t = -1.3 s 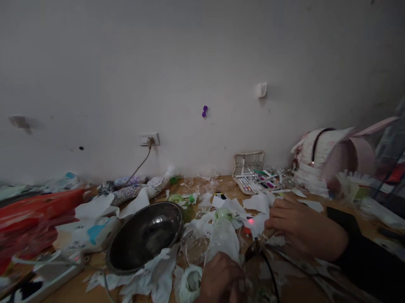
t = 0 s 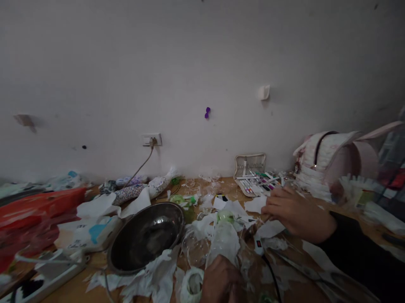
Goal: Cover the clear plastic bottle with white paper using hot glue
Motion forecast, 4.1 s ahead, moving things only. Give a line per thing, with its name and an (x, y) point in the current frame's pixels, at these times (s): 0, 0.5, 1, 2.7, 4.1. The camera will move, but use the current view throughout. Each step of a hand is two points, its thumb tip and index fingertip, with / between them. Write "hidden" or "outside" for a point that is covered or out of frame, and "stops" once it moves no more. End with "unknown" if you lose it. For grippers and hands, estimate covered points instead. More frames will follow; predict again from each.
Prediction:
wooden-handled paintbrush: (256, 226) (242, 221) (246, 219) (257, 263) (248, 212)
left hand: (239, 284)/(244, 288) (239, 289)/(247, 290) (240, 288)/(247, 290) (209, 290)/(211, 274) outside/(228, 287)
right hand: (269, 213)/(262, 217) (251, 210)/(245, 214) (254, 211)/(257, 216) (271, 246)/(274, 257) (273, 219)/(263, 215)

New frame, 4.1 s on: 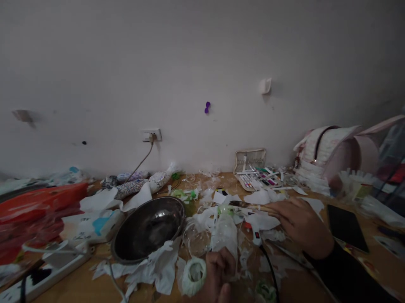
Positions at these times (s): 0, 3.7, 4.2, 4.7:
clear plastic bottle: (225, 239) (233, 236) stops
wooden-handled paintbrush: (247, 205) (182, 218) stops
white tissue strip: (263, 221) (263, 221) (263, 221) (273, 228)
right hand: (271, 212)/(262, 208) (252, 200)/(248, 202) (279, 217)/(274, 217) (278, 216)/(273, 217)

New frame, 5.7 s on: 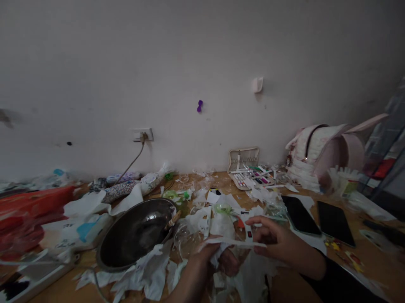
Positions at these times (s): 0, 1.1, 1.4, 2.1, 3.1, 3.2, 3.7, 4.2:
clear plastic bottle: (223, 233) (223, 233) (223, 233) (223, 233) (223, 233) (223, 233) (223, 233) (229, 247)
white tissue strip: (232, 247) (234, 267) (225, 265) (227, 209) (228, 221) (228, 221) (226, 222) (223, 223)
rectangular white tissue piece: hidden hidden (271, 238) (285, 221) stops
right hand: (251, 249)/(245, 226) (250, 278)/(233, 251) (259, 213)/(250, 211) (239, 207)/(240, 213) (240, 216)/(238, 215) (240, 216)/(237, 215) (237, 219)/(231, 214) (235, 223)/(229, 224)

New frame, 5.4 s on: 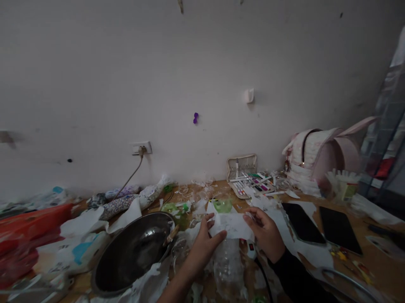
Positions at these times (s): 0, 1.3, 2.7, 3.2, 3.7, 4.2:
white tissue strip: (231, 226) (228, 225) (222, 230) (213, 225) (213, 228) (207, 225)
left hand: (224, 230)/(214, 216) (222, 230)/(212, 215) (218, 222)/(230, 227) (211, 232)/(220, 240) (212, 223)/(220, 232) (206, 223)/(213, 229)
right hand: (244, 215)/(242, 213) (256, 211)/(251, 210) (234, 236)/(224, 218) (233, 265)/(225, 222) (244, 232)/(225, 233) (244, 249)/(221, 242)

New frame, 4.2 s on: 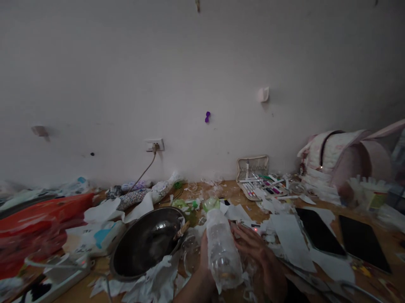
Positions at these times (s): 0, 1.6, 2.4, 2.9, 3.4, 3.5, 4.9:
clear plastic bottle: (222, 249) (253, 239) (237, 273) (234, 261) (231, 250) (228, 242) hidden
wooden-handled paintbrush: (182, 230) (182, 230) (182, 230) (178, 218) (174, 204) (194, 203) (189, 218)
white tissue strip: (218, 224) (251, 214) hidden hidden (233, 228) (228, 216) hidden
left hand: (216, 222)/(223, 228) (246, 249)/(244, 225) (244, 266)/(244, 257) unknown
right hand: (255, 251)/(231, 241) (260, 220)/(242, 225) (200, 234)/(194, 222) unknown

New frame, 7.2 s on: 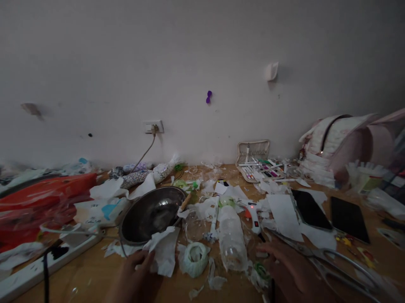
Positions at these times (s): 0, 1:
right hand: (265, 261)/(257, 252) (179, 268)/(181, 255)

